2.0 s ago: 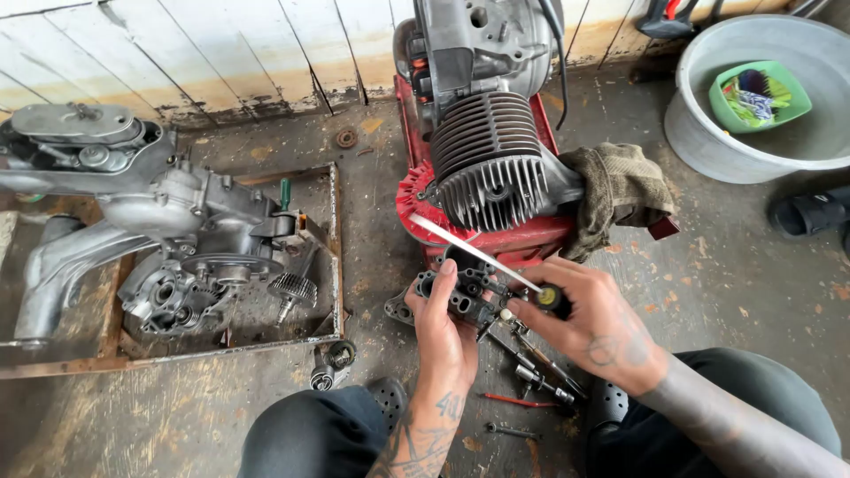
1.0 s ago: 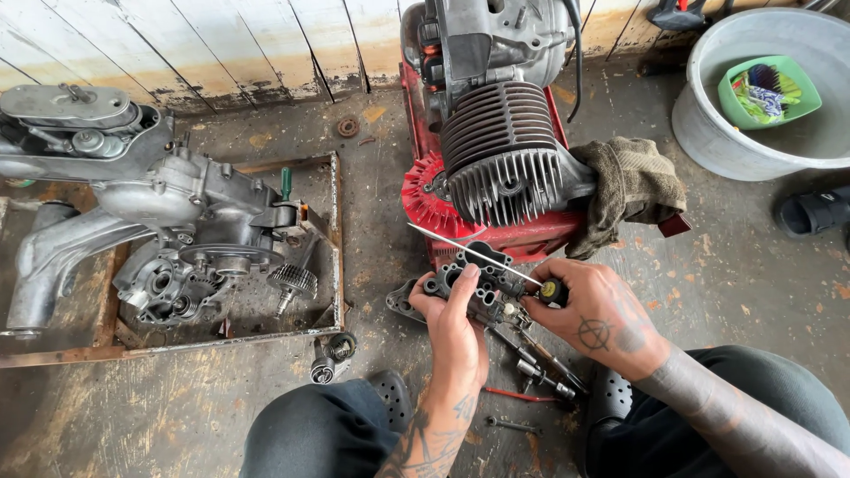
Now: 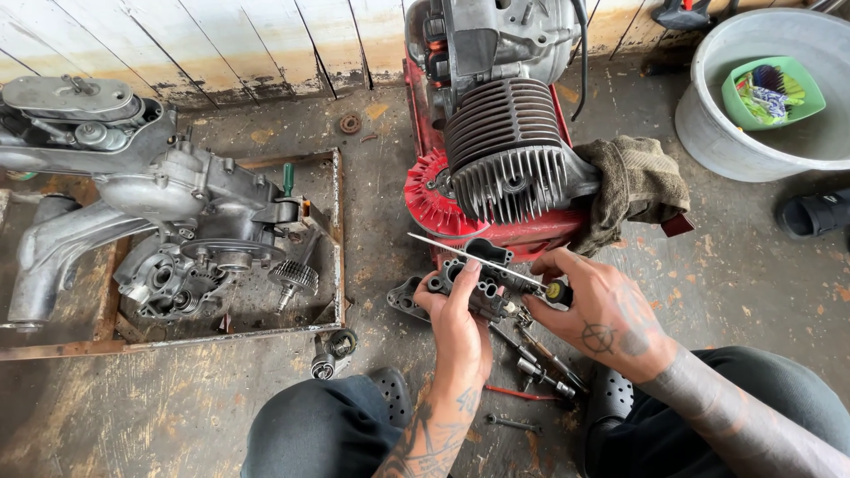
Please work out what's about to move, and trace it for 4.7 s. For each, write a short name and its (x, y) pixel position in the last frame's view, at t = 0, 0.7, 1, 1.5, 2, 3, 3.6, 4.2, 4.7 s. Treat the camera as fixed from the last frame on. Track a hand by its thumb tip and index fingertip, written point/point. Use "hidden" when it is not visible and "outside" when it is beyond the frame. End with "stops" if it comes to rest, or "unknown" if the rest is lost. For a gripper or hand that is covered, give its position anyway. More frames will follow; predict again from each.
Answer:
grey metal carburetor body: (478, 279) (479, 280) (485, 280) (458, 275) (375, 256) (386, 257) (386, 258) (408, 262) (389, 261)
long screwdriver with black and yellow handle: (511, 272) (512, 265) (520, 251) (563, 230) (572, 343) (556, 337) (552, 332) (566, 309) (556, 322)
left hand: (475, 258)/(436, 271) (474, 262)/(435, 274) (476, 264)/(437, 274) (438, 264)/(442, 254) (333, 242)/(362, 218) (348, 246)/(377, 220) (350, 248)/(368, 218) (378, 254)/(369, 235) (355, 251)/(373, 229)
right hand: (533, 302)/(540, 278) (529, 299)/(537, 288) (529, 299)/(537, 292) (572, 285)/(560, 268) (636, 389)/(579, 348) (611, 377)/(563, 343) (600, 380)/(560, 333) (598, 348)/(592, 309) (599, 352)/(568, 328)

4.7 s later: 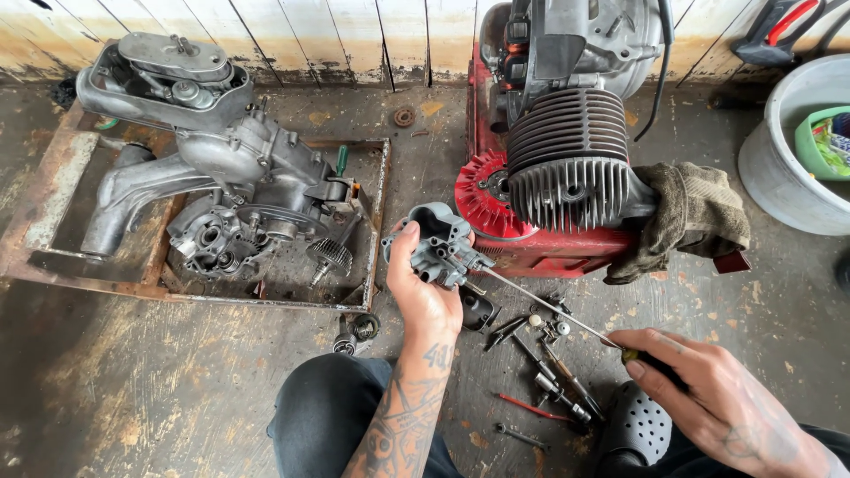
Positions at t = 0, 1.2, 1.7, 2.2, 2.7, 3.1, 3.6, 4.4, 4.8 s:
grey metal carburetor body: (440, 247) (443, 247) (448, 250) (456, 254) (461, 259) (467, 263) (472, 268) (520, 301) (514, 325)
long screwdriver with black and yellow handle: (595, 333) (595, 339) (609, 333) (618, 333) (623, 334) (618, 326) (621, 335) (610, 301) (540, 312)
left hand: (410, 232)/(429, 215) (416, 237)/(408, 217) (424, 238)/(412, 220) (432, 238)/(421, 227) (438, 240)/(431, 236) (443, 241)/(443, 242) (449, 242)/(450, 246) (497, 275)/(518, 274) (496, 288)/(501, 292)
right hand: (637, 370)/(606, 342) (628, 392)/(612, 345) (650, 366)/(631, 315) (646, 374)/(638, 327) (657, 368)/(644, 328) (656, 368)/(635, 313) (650, 370)/(636, 331) (614, 345)/(609, 319) (551, 339)/(555, 324)

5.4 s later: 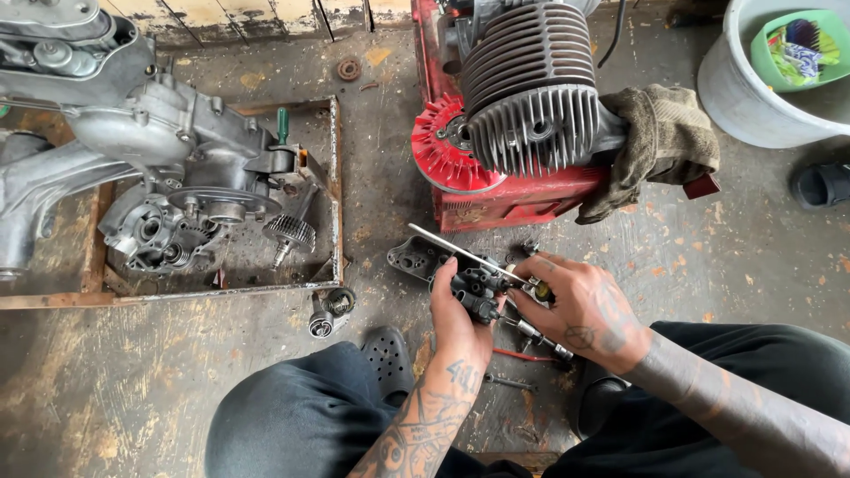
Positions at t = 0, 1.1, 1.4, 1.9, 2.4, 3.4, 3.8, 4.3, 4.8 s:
grey metal carburetor body: (474, 287) (375, 319) (378, 309) (405, 298) (414, 305) (360, 307) (399, 301) (387, 251) (354, 242)
long screwdriver with black and yellow handle: (502, 272) (539, 277) (541, 274) (498, 284) (466, 288) (563, 282) (536, 268) (527, 264) (536, 259)
left hand: (453, 253)/(460, 258) (348, 295)/(362, 297) (351, 293)/(368, 285) (378, 277)/(386, 273) (401, 285)/(382, 284) (333, 286)/(337, 284) (376, 285)/(394, 276) (351, 228)/(372, 227) (308, 231)/(334, 206)
right hand: (514, 296)/(517, 282) (542, 281)/(538, 276) (548, 283)/(533, 271) (483, 305)/(472, 312) (455, 319)/(455, 339) (557, 294)/(561, 300) (534, 282)/(540, 284) (531, 300)/(534, 276) (562, 310)/(529, 266)

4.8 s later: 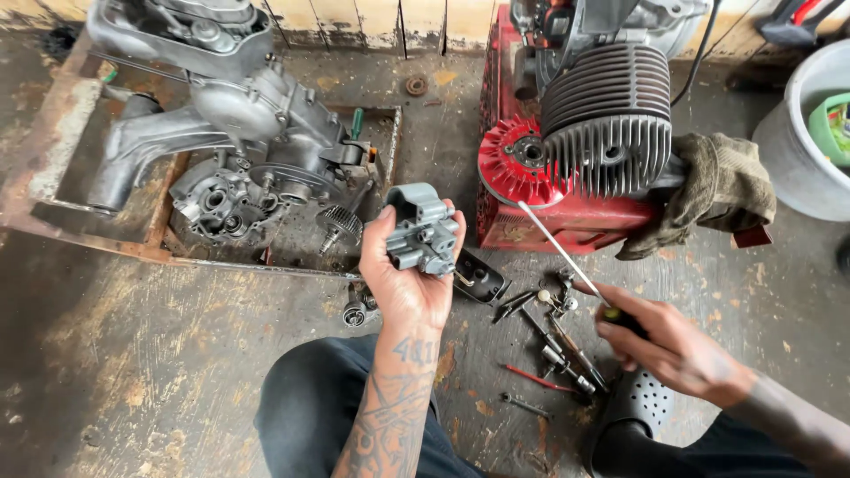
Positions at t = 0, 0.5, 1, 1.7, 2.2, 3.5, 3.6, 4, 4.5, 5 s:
long screwdriver with black and yellow handle: (584, 279) (569, 323) (537, 331) (535, 335) (537, 333) (540, 331) (545, 336) (544, 333) (549, 331) (561, 327)
left hand: (385, 214)/(409, 195) (377, 211)/(404, 194) (374, 215)/(404, 192) (368, 216)/(395, 191) (379, 220)/(392, 190) (372, 223)/(388, 194) (373, 223)/(392, 195) (374, 226)/(385, 197) (383, 225)/(400, 195) (370, 222)/(397, 197)
right hand: (604, 332)/(575, 285) (610, 391)/(579, 329) (573, 385)/(542, 326) (574, 386)/(541, 331) (573, 390)/(534, 330) (598, 395)/(556, 339) (595, 390)/(549, 342) (588, 381)/(546, 338) (598, 378)/(550, 326) (619, 378)/(564, 330)

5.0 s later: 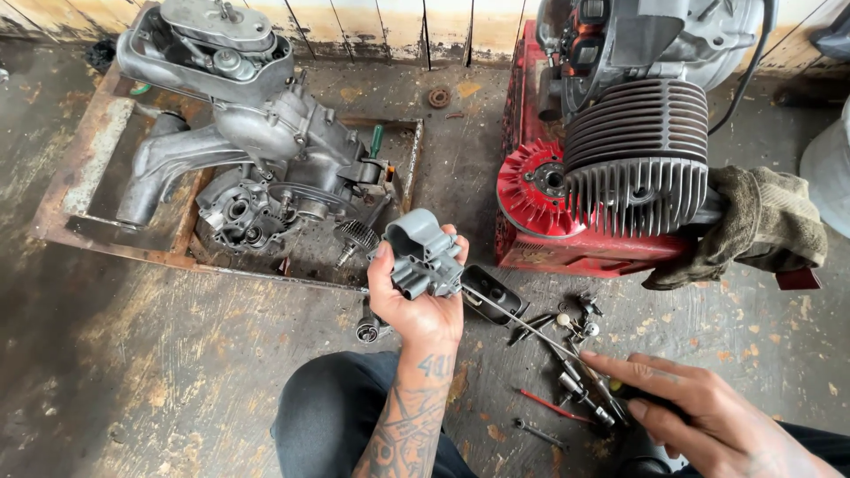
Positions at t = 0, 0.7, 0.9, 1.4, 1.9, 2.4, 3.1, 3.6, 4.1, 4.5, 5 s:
grey metal carburetor body: (424, 255) (420, 256) (420, 256) (428, 261) (428, 258) (429, 258) (427, 257) (430, 257) (435, 258) (447, 262) (435, 259)
long screwdriver with black and yellow handle: (580, 358) (572, 355) (572, 356) (583, 350) (577, 355) (582, 349) (579, 361) (581, 356) (594, 348) (586, 358) (593, 349)
left hand: (382, 247)/(411, 221) (379, 248)/(408, 220) (379, 250)/(406, 221) (392, 257)/(401, 226) (389, 251)/(412, 224) (393, 255)/(400, 225) (391, 251)/(411, 221) (395, 252)/(411, 223) (397, 253)/(419, 226) (410, 253)/(440, 230) (396, 253)/(424, 224)
right hand: (643, 418)/(584, 361) (627, 411)/(580, 356) (624, 410)/(578, 358) (630, 393)/(594, 349) (632, 419)/(604, 365) (633, 404)/(591, 348) (635, 405)/(579, 364) (630, 404)/(608, 323) (646, 380)/(608, 348) (626, 395)/(631, 364) (638, 385)/(643, 364)

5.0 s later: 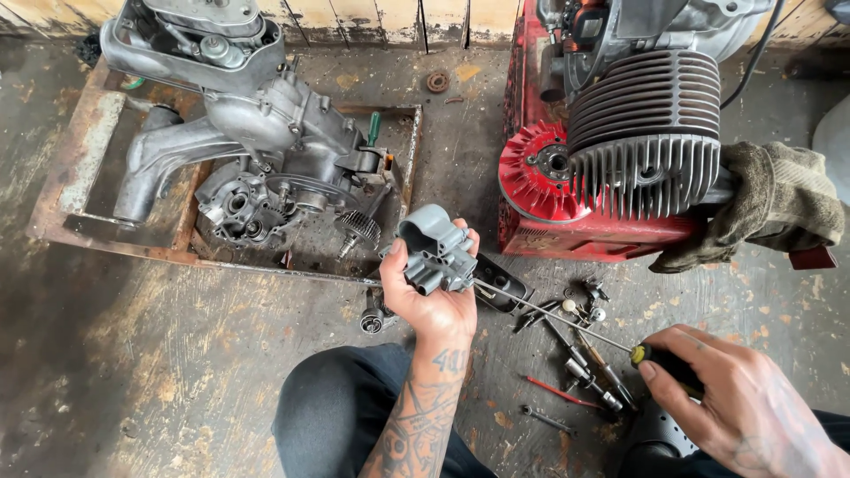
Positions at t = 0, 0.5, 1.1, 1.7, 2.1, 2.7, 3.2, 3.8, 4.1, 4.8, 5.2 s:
long screwdriver with black and yellow handle: (603, 339) (603, 339) (606, 340) (607, 340) (608, 339) (608, 338) (614, 334) (620, 338) stops
left hand: (396, 246)/(425, 215) (397, 248)/(420, 219) (401, 250)/(409, 216) (407, 253)/(412, 218) (403, 250)/(409, 216) (404, 250)/(410, 216) (409, 250)/(415, 218) (415, 255)/(423, 221) stops
right hand: (650, 375)/(655, 353) (651, 375)/(650, 357) (650, 383)/(671, 347) (638, 384)/(671, 338) (645, 381)/(668, 347) (643, 380)/(665, 347) (652, 376)/(666, 336) (654, 372)/(663, 340) (647, 364)/(685, 337) (655, 380)/(660, 344) (648, 383)/(675, 329)

